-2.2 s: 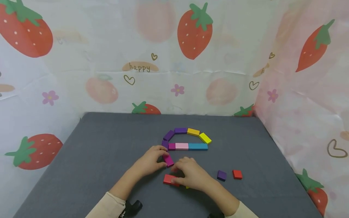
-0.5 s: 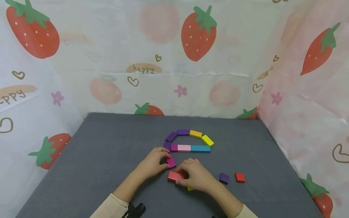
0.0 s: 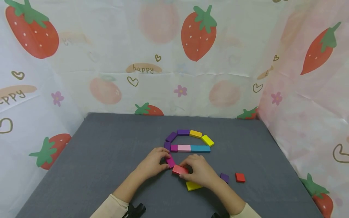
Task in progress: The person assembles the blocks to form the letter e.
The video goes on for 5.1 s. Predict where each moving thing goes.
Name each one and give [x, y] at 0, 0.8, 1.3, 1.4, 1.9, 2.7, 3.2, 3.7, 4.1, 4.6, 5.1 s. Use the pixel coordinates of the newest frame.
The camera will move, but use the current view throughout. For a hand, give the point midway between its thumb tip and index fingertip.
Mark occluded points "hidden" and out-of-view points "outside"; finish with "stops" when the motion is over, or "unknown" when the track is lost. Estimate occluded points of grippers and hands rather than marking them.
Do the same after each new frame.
left hand: [169, 158] [168, 158] [168, 158] [168, 158] [168, 159] [175, 162] [181, 167] stops
right hand: [177, 168] [179, 168] [178, 169] [178, 169] [178, 169] [180, 167] [187, 170] [189, 177] stops

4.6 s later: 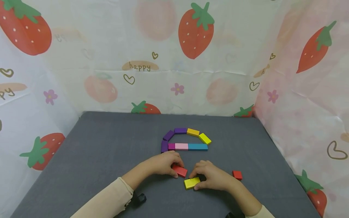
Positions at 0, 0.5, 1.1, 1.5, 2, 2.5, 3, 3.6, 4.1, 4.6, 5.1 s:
yellow rectangular block: [192, 183] [193, 181] [195, 175] stops
left hand: [179, 168] [179, 168] [179, 168] [179, 168] [179, 168] [179, 168] [183, 169] [190, 169] [193, 170] stops
right hand: [188, 179] [189, 177] [191, 172] [191, 170] [191, 170] [190, 170] [191, 170] [199, 165] [207, 163] [213, 163] [213, 169]

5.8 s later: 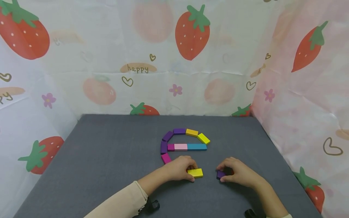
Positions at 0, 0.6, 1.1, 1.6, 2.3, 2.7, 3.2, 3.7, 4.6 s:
small purple square block: [220, 175] [221, 176] [217, 172] [210, 170] [207, 172] stops
right hand: [213, 170] [213, 171] [210, 167] [204, 166] [199, 168] [199, 168] [198, 168] [203, 164] [224, 164]

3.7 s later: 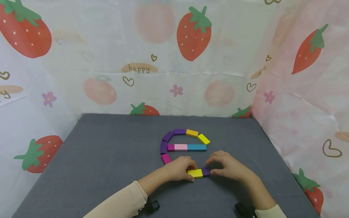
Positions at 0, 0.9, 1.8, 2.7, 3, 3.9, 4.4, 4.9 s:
small red square block: hidden [236, 176] [236, 174] [234, 173] [229, 172] [217, 171] [214, 171] [213, 172]
right hand: [204, 164] [224, 165] [228, 170] [226, 168] [222, 167] [210, 166] [207, 167] [205, 167]

